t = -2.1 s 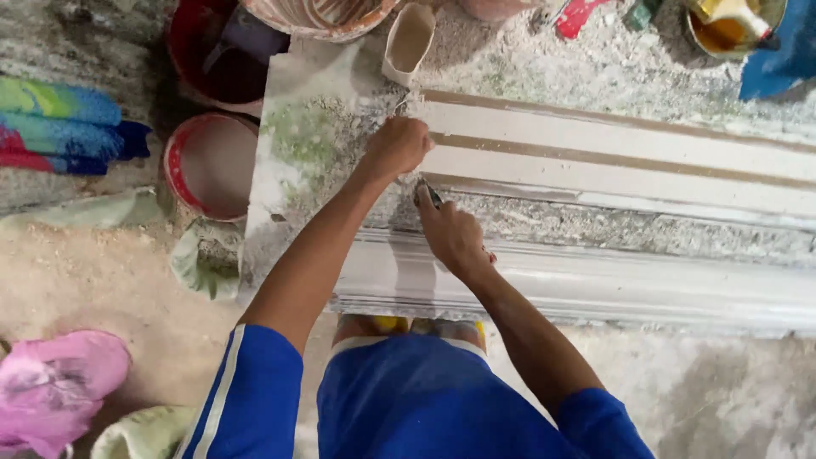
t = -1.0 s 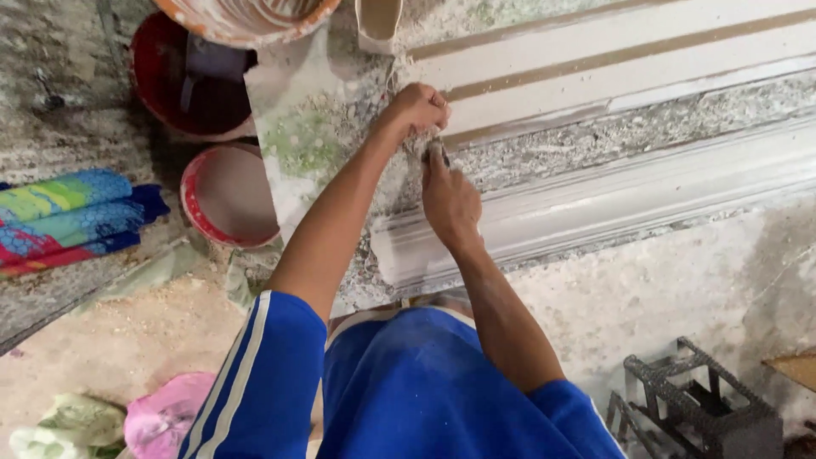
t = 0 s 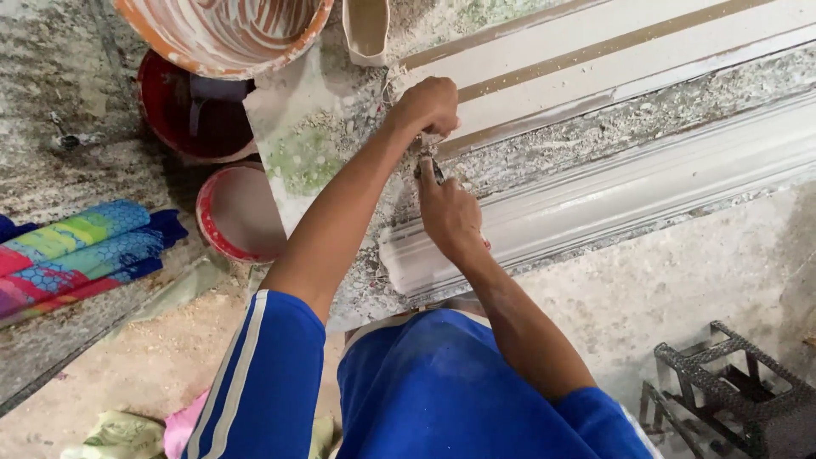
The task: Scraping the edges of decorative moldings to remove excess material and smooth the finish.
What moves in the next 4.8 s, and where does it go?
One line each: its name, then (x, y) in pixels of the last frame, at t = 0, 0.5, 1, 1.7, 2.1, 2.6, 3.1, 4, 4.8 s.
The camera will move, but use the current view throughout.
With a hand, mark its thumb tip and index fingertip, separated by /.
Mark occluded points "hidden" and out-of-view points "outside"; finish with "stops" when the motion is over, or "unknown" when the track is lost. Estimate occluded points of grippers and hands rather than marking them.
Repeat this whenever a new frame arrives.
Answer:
metal putty scraper: (430, 166) (428, 136) (428, 114) (420, 108) (421, 106) (420, 115) (420, 105) (422, 86) (429, 110)
left hand: (446, 127)/(443, 129) (447, 88)/(438, 97) (393, 98)/(384, 95) (422, 75)/(427, 78) (419, 75)/(423, 76) (410, 63)/(418, 76) (414, 55)/(416, 76) (390, 93)/(396, 107) (411, 66)/(412, 83)
right hand: (422, 180)/(426, 150) (426, 158)/(422, 128) (414, 147)/(421, 116) (421, 137)/(417, 130) (418, 130)/(413, 115) (412, 130)/(414, 119) (416, 110)/(413, 130) (410, 111)/(419, 93) (420, 130)/(428, 115)

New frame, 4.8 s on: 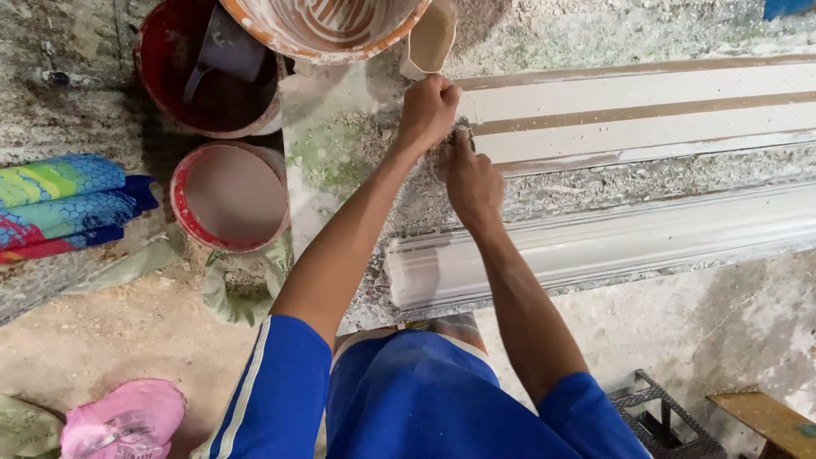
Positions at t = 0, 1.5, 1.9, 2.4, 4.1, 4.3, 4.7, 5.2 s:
metal putty scraper: (463, 133) (437, 166) (419, 178) (318, 267) (598, 281) (700, 285) outside outside
left hand: (454, 88)/(451, 104) (419, 108)/(420, 91) (292, 220)/(289, 209) (224, 361)/(222, 352) unknown
right hand: (451, 149)/(459, 136) (428, 174)/(434, 159) (421, 195)/(439, 195) (328, 274)/(345, 274) (621, 294)/(603, 270) (721, 302)/(693, 276) outside outside

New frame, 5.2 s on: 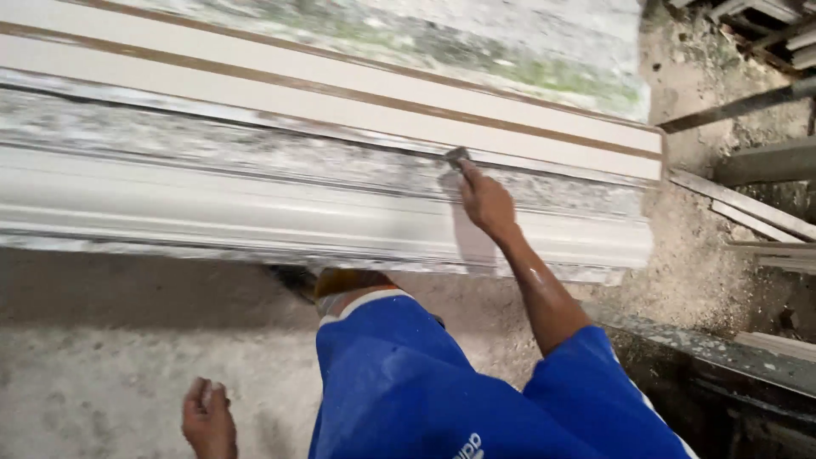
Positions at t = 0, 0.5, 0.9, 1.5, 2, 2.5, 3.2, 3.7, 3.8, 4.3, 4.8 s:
metal putty scraper: (460, 161) (650, 204) (651, 183) (598, 170) (587, 172) (582, 169) (504, 162) (446, 152) (473, 152) (364, 133) (452, 142)
left hand: (216, 389)/(202, 386) (424, 367)/(408, 362) (512, 335)/(498, 330) (541, 391)/(526, 389) (564, 419)/(549, 416) (527, 392)/(513, 390) (440, 351)/(426, 344) (361, 341)/(346, 335) (350, 345)/(337, 342) (337, 306)/(325, 296) (337, 326)/(328, 321)
right hand: (461, 187)/(461, 169) (655, 214)/(651, 203) (662, 197)/(646, 188) (613, 184)/(596, 177) (596, 183)/(579, 176) (590, 182)/(575, 173) (514, 177)/(503, 167) (454, 161)/(442, 153) (481, 166)/(467, 156) (383, 151)/(373, 142) (474, 162)/(458, 153)

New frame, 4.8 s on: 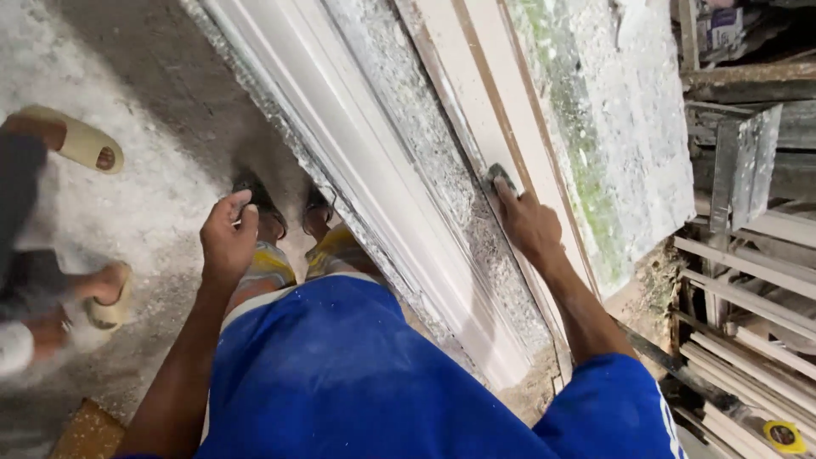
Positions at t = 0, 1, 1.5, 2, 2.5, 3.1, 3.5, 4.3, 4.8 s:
metal putty scraper: (500, 179) (421, 16) outside outside outside outside outside outside outside
left hand: (247, 208)/(243, 194) (192, 209)/(185, 197) (128, 149)/(125, 138) (86, 84)/(89, 71) outside outside outside outside outside
right hand: (498, 212)/(493, 191) (420, 57)/(418, 44) outside outside outside outside outside outside outside

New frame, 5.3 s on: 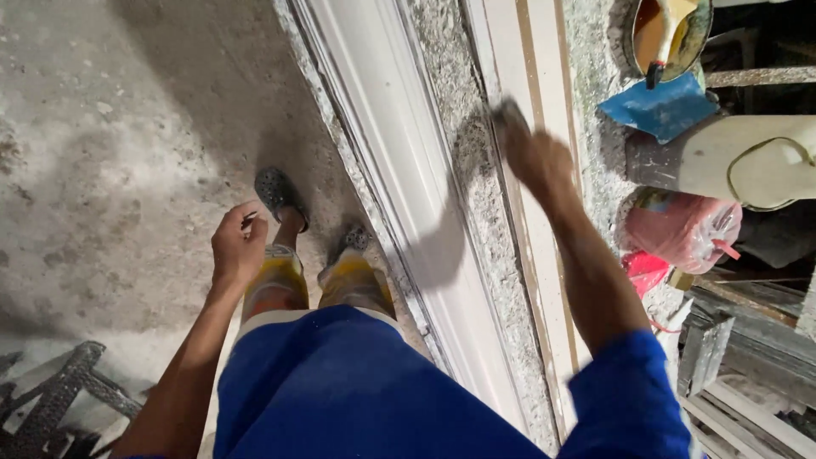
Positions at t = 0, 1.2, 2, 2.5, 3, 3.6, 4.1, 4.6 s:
metal putty scraper: (506, 115) outside outside outside outside outside outside outside
left hand: (259, 215)/(254, 201) (151, 140)/(146, 128) outside outside outside outside outside outside
right hand: (497, 127)/(511, 160) outside/(478, 30) outside outside outside outside outside outside

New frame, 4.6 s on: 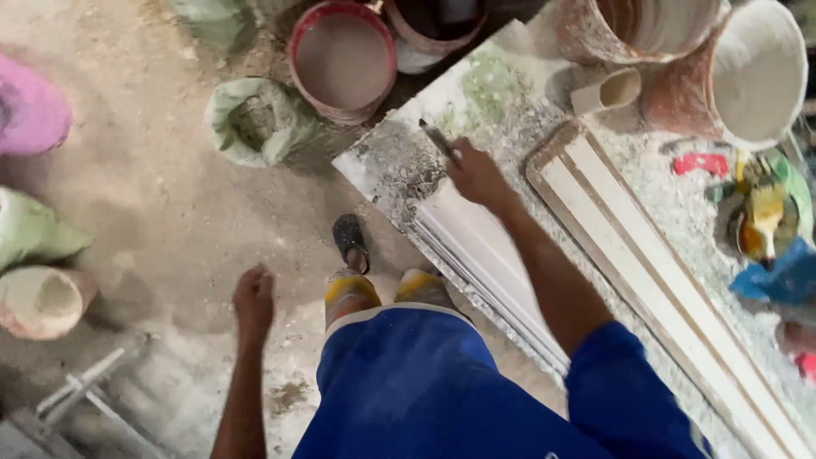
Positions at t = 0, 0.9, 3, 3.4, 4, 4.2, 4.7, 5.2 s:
metal putty scraper: (439, 140) (557, 344) (352, 144) (337, 142) (376, 131) (376, 94) (371, 240) (540, 335)
left hand: (264, 277)/(259, 269) (260, 247)/(249, 247) unknown
right hand: (447, 163)/(448, 147) (546, 365)/(554, 343) (367, 166)/(370, 164) (355, 142)/(362, 138) (401, 143)/(411, 147) (393, 116)/(380, 91) (371, 274)/(385, 242) (539, 364)/(528, 366)

